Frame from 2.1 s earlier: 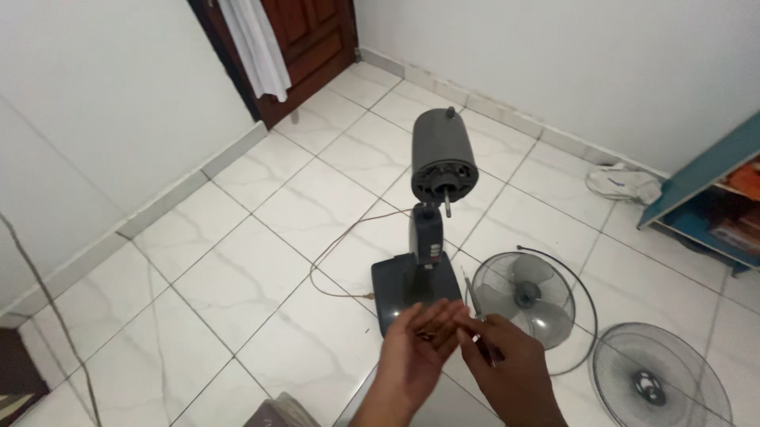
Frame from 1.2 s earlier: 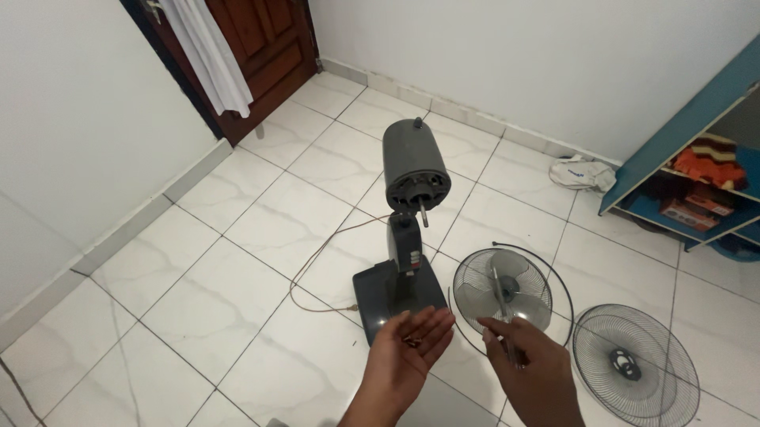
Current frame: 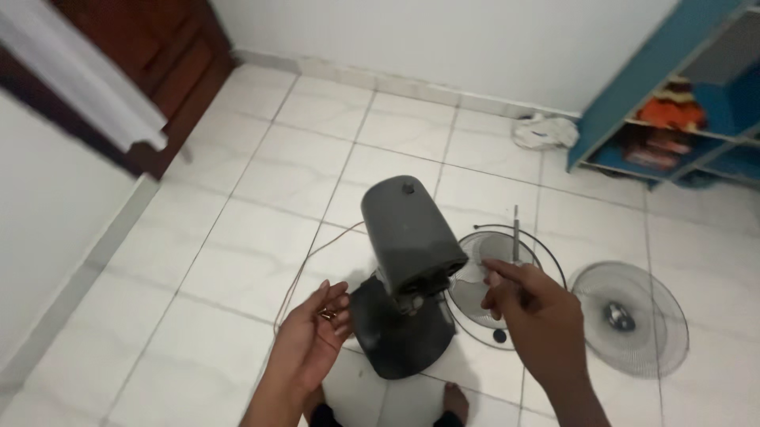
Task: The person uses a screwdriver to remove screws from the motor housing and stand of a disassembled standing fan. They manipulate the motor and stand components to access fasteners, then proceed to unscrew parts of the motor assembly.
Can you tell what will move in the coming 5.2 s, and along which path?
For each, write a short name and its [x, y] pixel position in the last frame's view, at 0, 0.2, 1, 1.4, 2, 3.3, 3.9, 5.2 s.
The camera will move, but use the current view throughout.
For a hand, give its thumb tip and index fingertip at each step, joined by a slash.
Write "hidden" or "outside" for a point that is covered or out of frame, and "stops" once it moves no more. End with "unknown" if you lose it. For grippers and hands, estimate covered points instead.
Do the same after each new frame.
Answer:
screwdriver with clear handle: [517, 247] [536, 258] [522, 275] [477, 256] [453, 253] [406, 257] [388, 269] [420, 264]
bunch of small screws: [327, 314] [316, 294] [330, 256] hidden hidden hidden hidden hidden
left hand: [325, 282]/[346, 286] [312, 266]/[338, 270] [334, 229]/[358, 238] [362, 187]/[383, 201] [446, 197]/[463, 181] [488, 192]/[487, 183] [496, 198]/[511, 193] [566, 155]/[553, 145]
right hand: [493, 281]/[484, 261] [501, 288]/[499, 270] [480, 299]/[482, 278] [446, 277]/[455, 249] [436, 261]/[478, 233] [387, 250]/[427, 260] [376, 255]/[402, 275] [418, 252]/[427, 272]

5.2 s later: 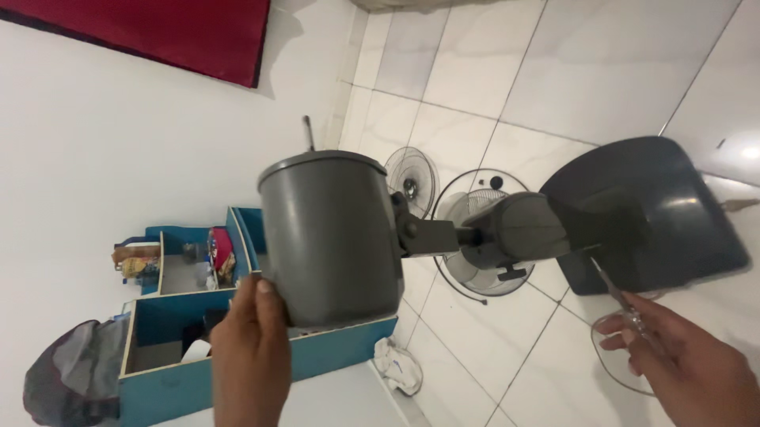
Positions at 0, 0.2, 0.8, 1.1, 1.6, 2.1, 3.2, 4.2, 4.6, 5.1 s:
screwdriver with clear handle: [628, 308] [598, 292] [511, 243] [515, 247] [518, 264] [523, 268] [571, 269] [578, 256] [539, 282] [498, 280]
left hand: [261, 279]/[279, 312] [212, 294]/[237, 313] [344, 330]/[338, 320] [471, 258]/[423, 267] [476, 250]/[436, 270] [483, 255]/[448, 272] [502, 264]/[482, 279] [469, 266]/[464, 246] [468, 281]/[459, 254] [484, 276]/[478, 252]
right hand: [622, 332]/[617, 291] [589, 310]/[581, 271] [508, 259]/[502, 221] [517, 264]/[508, 233] [519, 282]/[509, 247] [522, 283]/[513, 249] [580, 291]/[552, 247] [557, 251]/[542, 221] [519, 282]/[514, 244] [522, 249]/[536, 222]

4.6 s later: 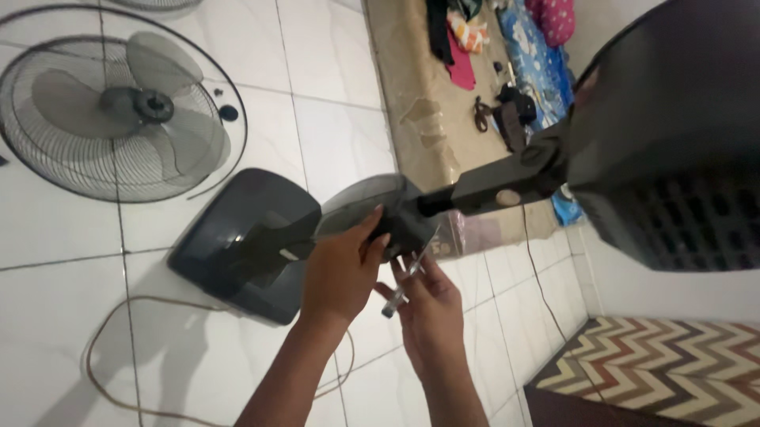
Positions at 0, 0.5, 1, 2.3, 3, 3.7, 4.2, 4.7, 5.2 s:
screwdriver with clear handle: [407, 280] [415, 267] [425, 252] [386, 232] [411, 265] [392, 253] stops
round black knob with threaded bolt: [398, 243] [398, 243] [398, 243] hidden [394, 226] [389, 237] [396, 232] [395, 225] [390, 240]
left hand: [384, 238]/[381, 209] [382, 242]/[380, 219] [361, 253]/[343, 222] [362, 226]/[363, 201] [385, 232]/[391, 222] [410, 245]/[380, 218] [386, 236]/[382, 216] [407, 242]/[369, 193] [395, 252]/[371, 215]
right hand: [405, 272]/[404, 244] [420, 259]/[420, 248] [387, 233]/[404, 241] [371, 231]/[401, 242] [390, 265]/[408, 247] [380, 247]/[389, 231] stops

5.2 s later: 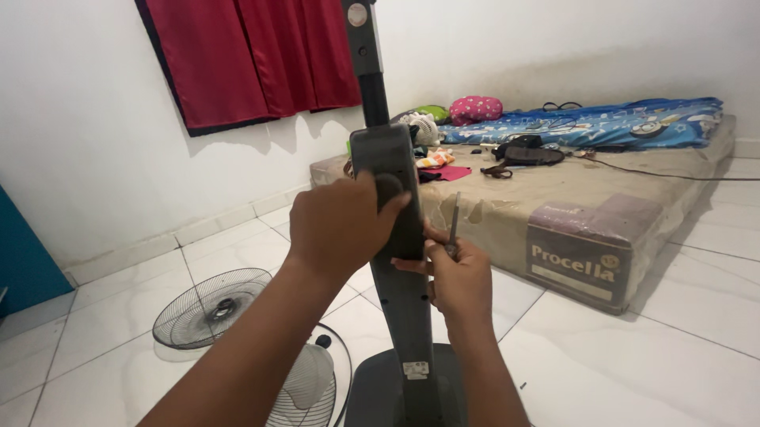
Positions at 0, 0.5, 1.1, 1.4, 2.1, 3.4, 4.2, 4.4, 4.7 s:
left hand: [406, 196]/[362, 199] [407, 200]/[360, 211] [404, 180]/[375, 207] [413, 196]/[381, 192] [396, 170]/[381, 216] [405, 202]/[355, 231] [384, 167]/[371, 208] [412, 193]/[370, 205] [407, 209]/[367, 182]

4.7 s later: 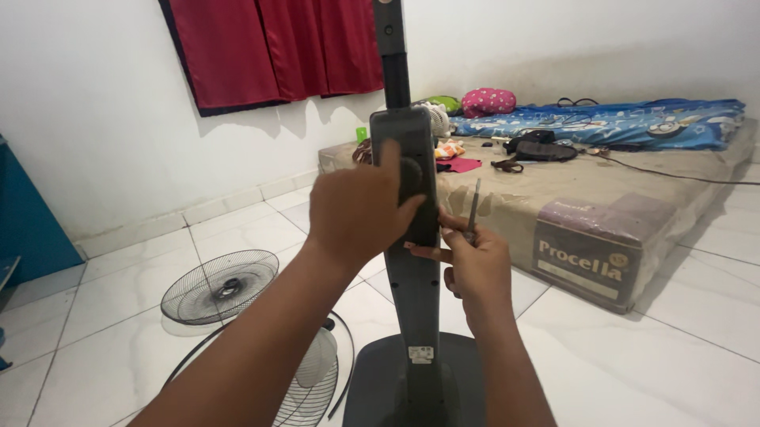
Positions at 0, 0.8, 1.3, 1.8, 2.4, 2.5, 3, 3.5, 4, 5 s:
screwdriver with clear handle: [471, 219] [475, 223] [472, 219] [470, 217] [471, 217] [471, 218] [498, 188] [485, 170] [507, 227] [473, 220]
round black knob with threaded bolt: [407, 174] [409, 181] [373, 219] [399, 177] [336, 118] [334, 123] [394, 194] [412, 184] [430, 217] [464, 241]
left hand: [426, 193]/[386, 165] [422, 193]/[391, 184] [396, 228]/[353, 226] [371, 135]/[426, 205] [279, 72]/[370, 135] [279, 80]/[363, 141] [427, 197]/[399, 209] [434, 211]/[391, 193] [431, 241]/[426, 207] [435, 235]/[439, 218]
right hand: [451, 228]/[438, 213] [451, 227]/[438, 215] [450, 228]/[438, 215] [446, 227]/[438, 218] [449, 228]/[439, 211] [449, 227]/[441, 209] [449, 188]/[444, 182] [427, 196]/[425, 176] [446, 240]/[442, 219] [444, 261]/[447, 254]

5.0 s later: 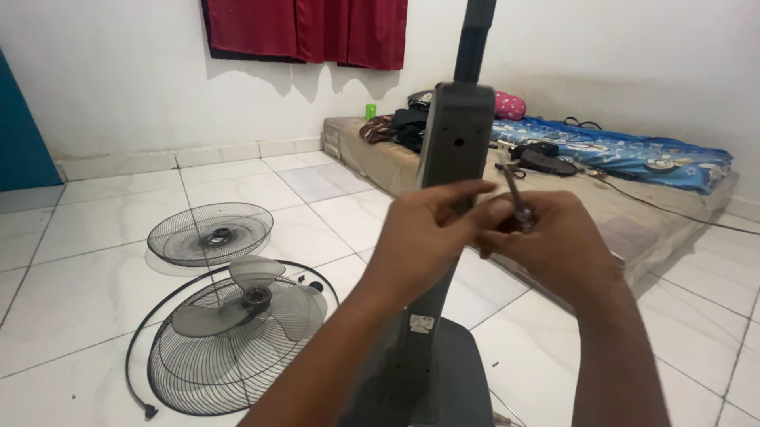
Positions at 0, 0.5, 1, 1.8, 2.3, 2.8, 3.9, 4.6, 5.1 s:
screwdriver with clear handle: [518, 202] [477, 196] [503, 189] [495, 199] [434, 206] [385, 212] [465, 88] stops
round black knob with threaded bolt: [505, 221] [488, 217] [469, 212] hidden hidden [487, 175] [471, 164] stops
left hand: [499, 205]/[493, 192] [471, 207]/[481, 208] [441, 207]/[441, 219] [472, 209]/[457, 208] [475, 179]/[467, 186] [373, 172]/[389, 199] [464, 98]/[450, 118] [461, 94]/[450, 114] [460, 94]/[447, 116]
right hand: [483, 235]/[484, 230] [464, 245]/[471, 229] [462, 227]/[467, 214] [466, 222]/[472, 207] [450, 208]/[457, 194] [471, 187]/[497, 146] [476, 143]/[488, 155] [467, 174]/[499, 196] [474, 170]/[492, 193]

